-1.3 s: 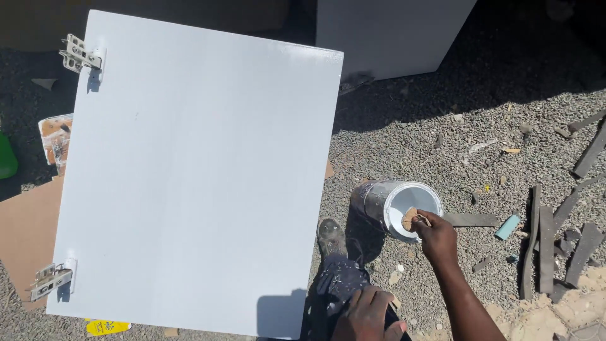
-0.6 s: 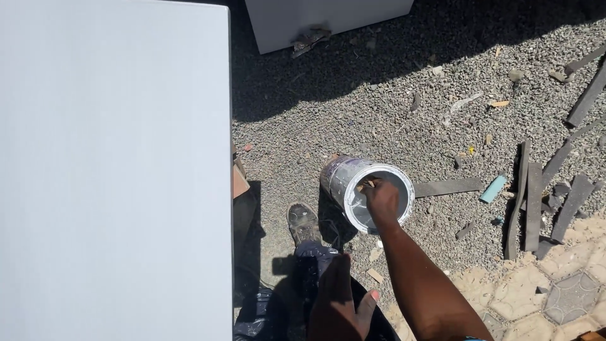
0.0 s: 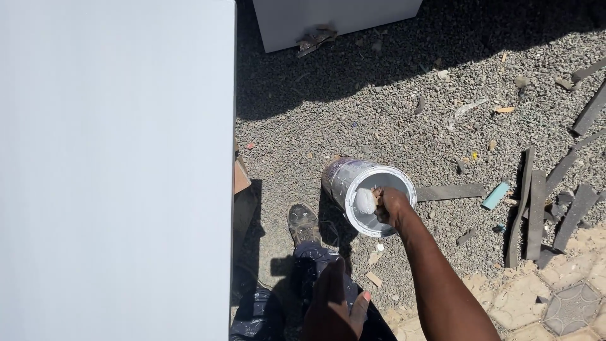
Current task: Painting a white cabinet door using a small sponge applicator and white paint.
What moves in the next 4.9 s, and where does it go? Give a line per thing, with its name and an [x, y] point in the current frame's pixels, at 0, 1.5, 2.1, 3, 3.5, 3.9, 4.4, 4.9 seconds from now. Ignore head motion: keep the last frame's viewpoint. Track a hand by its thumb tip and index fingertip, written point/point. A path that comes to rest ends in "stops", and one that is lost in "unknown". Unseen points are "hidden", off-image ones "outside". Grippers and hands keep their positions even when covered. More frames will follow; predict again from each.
small sponge applicator: [367, 200] [373, 227] [377, 194] [379, 207] [374, 221] [378, 218] [381, 213] [181, 215]
left hand: [367, 294]/[337, 264] [317, 215]/[342, 219] [336, 215]/[345, 213] [338, 214]/[347, 211] [331, 211]/[344, 210] [328, 213]/[344, 210] [336, 262]/[350, 252] [24, 255]/[67, 271]
right hand: [379, 189]/[375, 198] [377, 214]/[375, 219] [375, 199]/[378, 190] [390, 198]/[387, 202] [371, 199]/[375, 204] [375, 203]/[374, 211] [380, 198]/[368, 204] [177, 207]/[175, 202]

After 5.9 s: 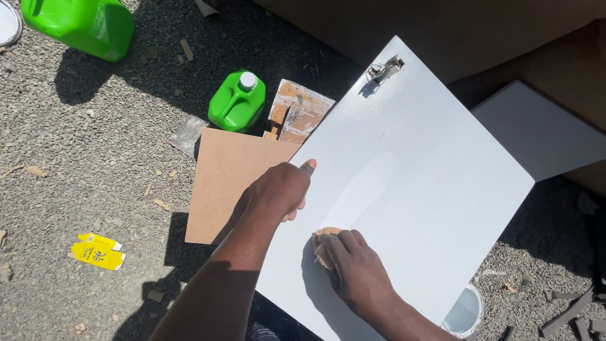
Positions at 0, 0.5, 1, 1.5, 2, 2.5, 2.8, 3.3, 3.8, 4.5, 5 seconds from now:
small sponge applicator: [326, 246] [472, 92] [275, 316] [473, 80] [273, 313] [457, 85] [371, 176] [380, 154] [322, 235] [401, 129] [263, 289]
left hand: [308, 159]/[302, 200] [309, 169]/[300, 212] [304, 150]/[294, 193] [303, 157]/[294, 202] [316, 148]/[308, 189] [313, 161]/[308, 207] [317, 163]/[311, 201] [319, 167]/[312, 209] [319, 168]/[314, 217] [328, 161]/[322, 208] [292, 237]/[257, 224]
right hand: [339, 249]/[332, 226] [472, 93]/[474, 89] [282, 332]/[273, 302] [474, 85]/[481, 78] [281, 319]/[273, 298] [455, 87]/[463, 87] [375, 183]/[374, 173] [389, 157]/[386, 153] [327, 247]/[327, 235] [405, 126]/[406, 128] [275, 290]/[271, 274]

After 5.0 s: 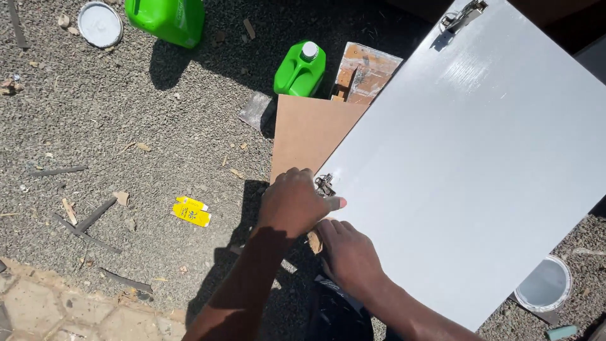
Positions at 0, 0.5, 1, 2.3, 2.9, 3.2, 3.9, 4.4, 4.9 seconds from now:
small sponge applicator: [315, 241] [320, 214] [317, 213] [523, 288] [498, 250] [496, 248] [489, 259] [493, 265] [488, 271]
metal cabinet hinge: [325, 185] [317, 174] [320, 171] stops
left hand: [344, 190]/[310, 181] [331, 182]/[317, 166] [313, 162]/[320, 167] [534, 338]/[526, 308] [527, 318]/[520, 291] [531, 315]/[520, 292] [523, 310]/[509, 288] [523, 310]/[509, 286] [532, 312]/[519, 292]
right hand: [327, 242]/[323, 228] [335, 220]/[328, 202] [328, 222]/[327, 210] [529, 293]/[527, 288] [498, 250]/[500, 250] [493, 248]/[493, 254] [501, 263]/[502, 266] [503, 256]/[499, 266] [495, 260]/[493, 269]

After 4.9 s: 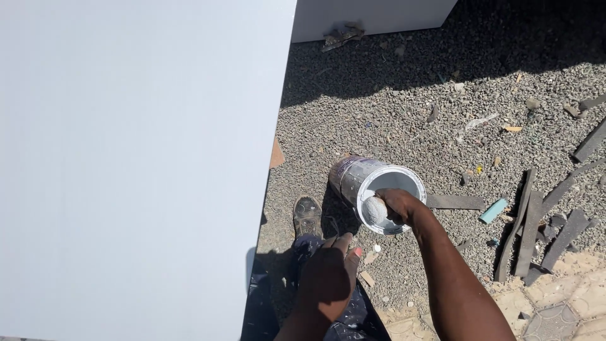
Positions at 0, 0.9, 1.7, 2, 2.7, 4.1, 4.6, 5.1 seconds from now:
small sponge applicator: [375, 210] [149, 158] [70, 127] [87, 112] [129, 90] [98, 78] [85, 76] [95, 226]
left hand: [355, 259]/[349, 240] [54, 7]/[72, 33] [13, 79]/[42, 84] [60, 159]/[51, 141] [81, 157]/[69, 152] [112, 157]/[97, 147] [121, 150]/[104, 139] [23, 139]/[34, 129]
right hand: [378, 195]/[378, 206] [151, 135]/[133, 142] [55, 116]/[75, 114] [100, 141]/[86, 116] [134, 97]/[129, 88] [110, 94]/[106, 79] [96, 97]/[83, 76] [108, 230]/[93, 214]

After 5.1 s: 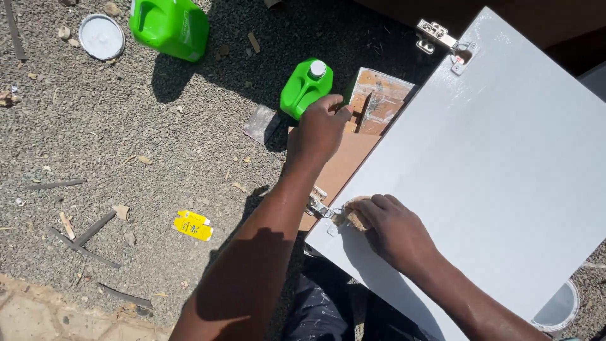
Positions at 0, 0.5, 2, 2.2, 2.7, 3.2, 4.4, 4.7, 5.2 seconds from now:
small sponge applicator: [357, 213] [341, 245] [509, 325] [519, 322] [511, 285] [504, 273] [504, 309] [518, 300] [516, 315]
left hand: [347, 115]/[340, 105] [309, 190]/[287, 171] outside/[551, 338] outside/[533, 334] outside/[517, 329] outside/[514, 324] [499, 304]/[486, 302] [498, 302]/[485, 302] [493, 309]/[483, 305]
right hand: [372, 225]/[359, 202] [348, 259]/[346, 234] [526, 329]/[515, 318] [529, 327]/[520, 319] [509, 291]/[513, 286] [500, 273]/[500, 274] [508, 295]/[508, 302] [525, 304]/[520, 305] [533, 309]/[513, 307]

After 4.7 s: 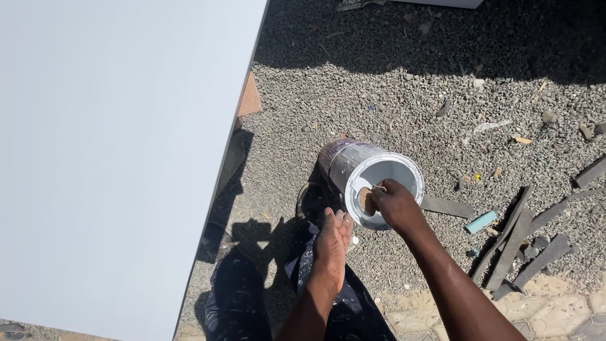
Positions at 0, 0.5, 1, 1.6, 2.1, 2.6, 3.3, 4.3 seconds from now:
small sponge applicator: [367, 200] [380, 216] [373, 200] [362, 194] [363, 178] [361, 195] [362, 207] [375, 195]
left hand: [324, 212]/[341, 212] [314, 221]/[338, 217] [317, 225]/[344, 219] [301, 243]/[316, 226] [300, 223]/[311, 211] [303, 219]/[320, 213] [301, 215]/[318, 210] [304, 240]/[319, 229]
right hand: [372, 202]/[373, 204] [393, 203]/[380, 207] [380, 212]/[381, 208] [360, 197]/[373, 190] [359, 181]/[359, 180] [374, 182]/[365, 189] [360, 183]/[358, 200] [386, 183]/[368, 190]

